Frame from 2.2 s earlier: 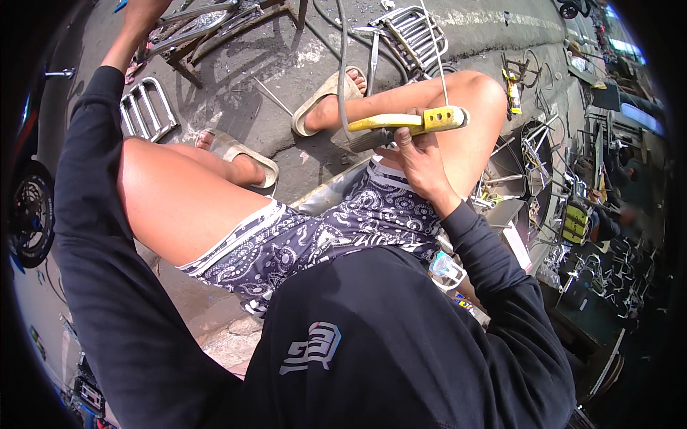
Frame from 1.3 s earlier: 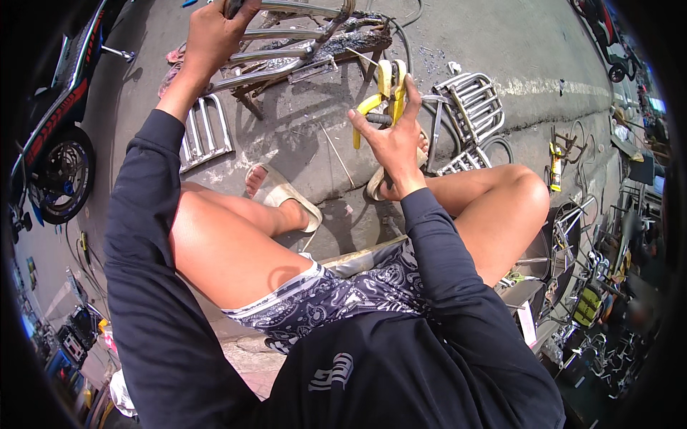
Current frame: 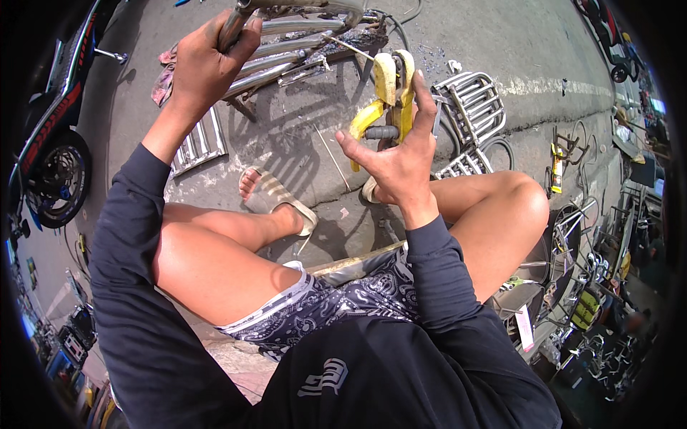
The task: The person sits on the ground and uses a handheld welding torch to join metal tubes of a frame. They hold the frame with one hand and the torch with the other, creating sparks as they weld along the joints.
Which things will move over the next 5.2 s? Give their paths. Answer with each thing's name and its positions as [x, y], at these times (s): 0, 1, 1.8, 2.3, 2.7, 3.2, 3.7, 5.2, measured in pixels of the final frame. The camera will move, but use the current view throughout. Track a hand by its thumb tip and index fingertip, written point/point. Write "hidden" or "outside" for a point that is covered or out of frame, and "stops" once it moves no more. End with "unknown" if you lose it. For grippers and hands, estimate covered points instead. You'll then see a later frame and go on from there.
yellow welding electrode holder: [391, 109] [388, 107] [384, 106] [380, 105] [381, 110] [384, 107] [379, 104] [378, 102]
chrome tube rack frame: [281, 38] [282, 39] [280, 41] [277, 43] [266, 45] stops
left hand: [257, 30]/[241, 30] [258, 26]/[239, 33] [255, 28]/[243, 28] [254, 30]/[241, 29] [231, 20]/[216, 33] [227, 19]/[211, 38] [221, 20]/[205, 38] [223, 18]/[207, 31]

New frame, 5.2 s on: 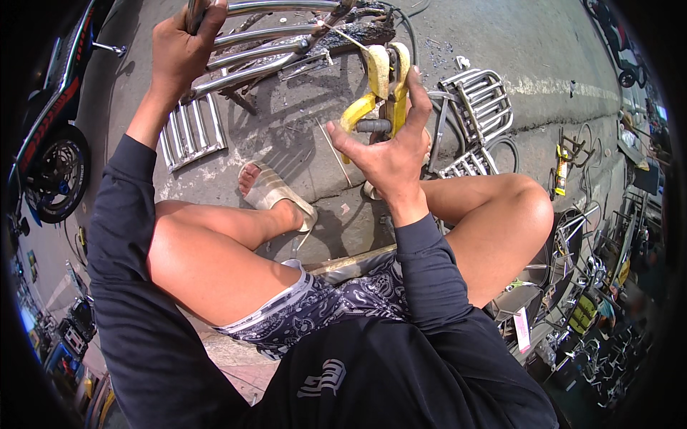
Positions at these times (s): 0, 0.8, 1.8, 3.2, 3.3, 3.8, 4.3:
left hand: [219, 10]/[204, 24] [219, 9]/[204, 24] [213, 9]/[194, 29] [207, 8]/[194, 21] stops

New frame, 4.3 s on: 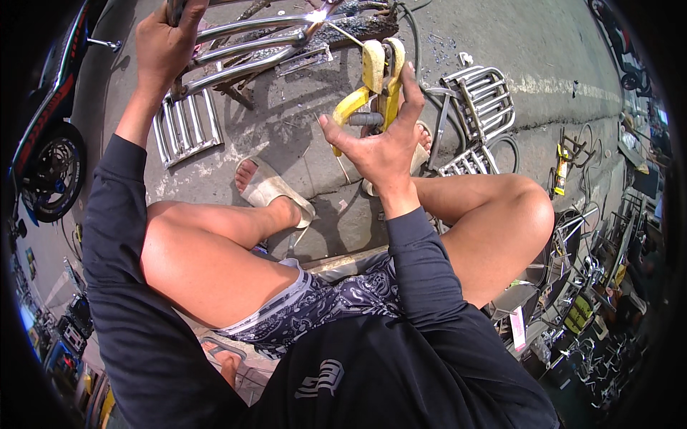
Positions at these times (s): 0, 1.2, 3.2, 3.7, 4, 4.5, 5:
yellow welding electrode holder: [378, 95] [426, 119] [408, 96] [403, 92] [401, 91] [399, 93] [392, 85]
chrome tube rack frame: [249, 27] [281, 32] [303, 27] [299, 26] [297, 26] [271, 26] [268, 27]
left hand: [199, 2]/[185, 20] [249, 31]/[225, 38] [275, 31]/[259, 20] [271, 27]/[256, 19] [270, 27]/[252, 21] [230, 10]/[213, 24] [228, 11]/[210, 22]
right hand: [320, 126]/[407, 64] [359, 145]/[463, 89] [348, 121]/[445, 64] [344, 120]/[437, 60] [340, 119]/[435, 59] [336, 122]/[433, 65] [333, 114]/[426, 54]

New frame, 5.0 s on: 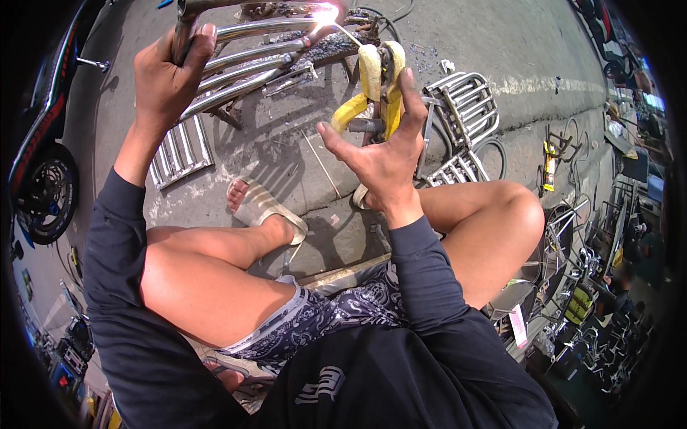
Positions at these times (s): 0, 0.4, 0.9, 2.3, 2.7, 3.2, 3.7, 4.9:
yellow welding electrode holder: [376, 102] [373, 101] [376, 102] [375, 90] [373, 83] [366, 79] [364, 78] [361, 77]
chrome tube rack frame: [253, 49] [254, 49] [254, 48] [247, 27] [242, 29] stops
left hand: [214, 35]/[197, 45] [215, 35]/[197, 48] [217, 33]/[201, 44] outside/[198, 8] outside/[183, 16] outside/[181, 17] outside/[183, 11] [185, 0]/[181, 16]
right hand: [321, 133]/[407, 71] [318, 135]/[403, 72] [317, 137]/[405, 74] [317, 119]/[400, 67] [316, 117]/[396, 61] [313, 114]/[390, 56] [310, 112]/[386, 54] [306, 113]/[385, 53]

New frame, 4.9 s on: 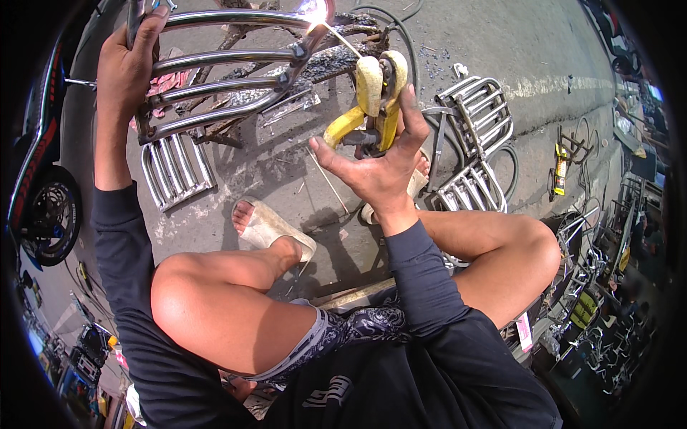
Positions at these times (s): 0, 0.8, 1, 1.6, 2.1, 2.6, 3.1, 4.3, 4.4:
yellow welding electrode holder: [374, 113] [375, 114] [374, 112] [370, 109] [432, 114] [535, 91] [536, 61] [521, 39] [521, 37]
chrome tube rack frame: [225, 50] [225, 51] [226, 51] [225, 51] [230, 50] [238, 56] [226, 61] [107, 119] [100, 125]
left hand: [157, 22]/[157, 39] [157, 21]/[154, 45] [158, 22]/[157, 41] [154, 19]/[154, 33] [168, 16]/[162, 37] [211, 10]/[187, 20] outside unknown
right hand: [310, 153]/[403, 86] [310, 152]/[403, 87] [310, 152]/[402, 87] [308, 145]/[401, 80] [370, 123]/[466, 94] [488, 120]/[548, 55] [492, 102]/[538, 31] [482, 65]/[523, 13] [483, 65]/[522, 14]

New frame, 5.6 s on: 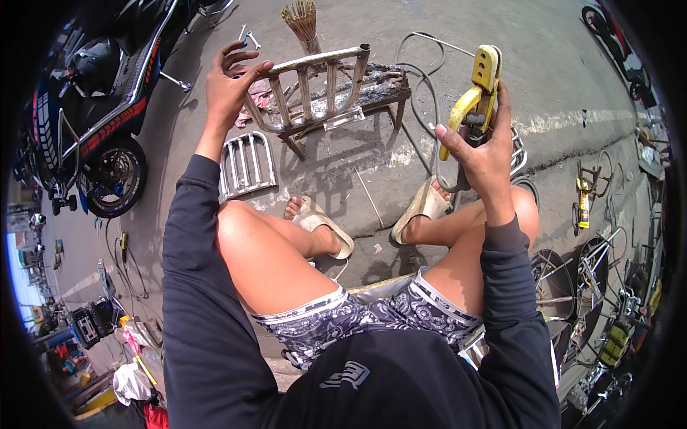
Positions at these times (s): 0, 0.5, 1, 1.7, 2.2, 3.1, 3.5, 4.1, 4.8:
yellow welding electrode holder: [478, 104] [439, 108] [435, 116] stops
chrome tube rack frame: [306, 91] [322, 92] [332, 94] stops
left hand: [266, 63]/[245, 45] [291, 76]/[269, 79] [299, 96]/[276, 87] [297, 108]/[272, 96] [296, 108]/[271, 96] [294, 106]/[266, 98] stops
right hand: [436, 131]/[492, 84] [400, 146]/[460, 86] [403, 159]/[455, 106] [405, 166]/[455, 107] [404, 163]/[445, 105] [403, 164]/[449, 106] [402, 165]/[458, 106] [401, 164]/[448, 106] [401, 163]/[452, 107]

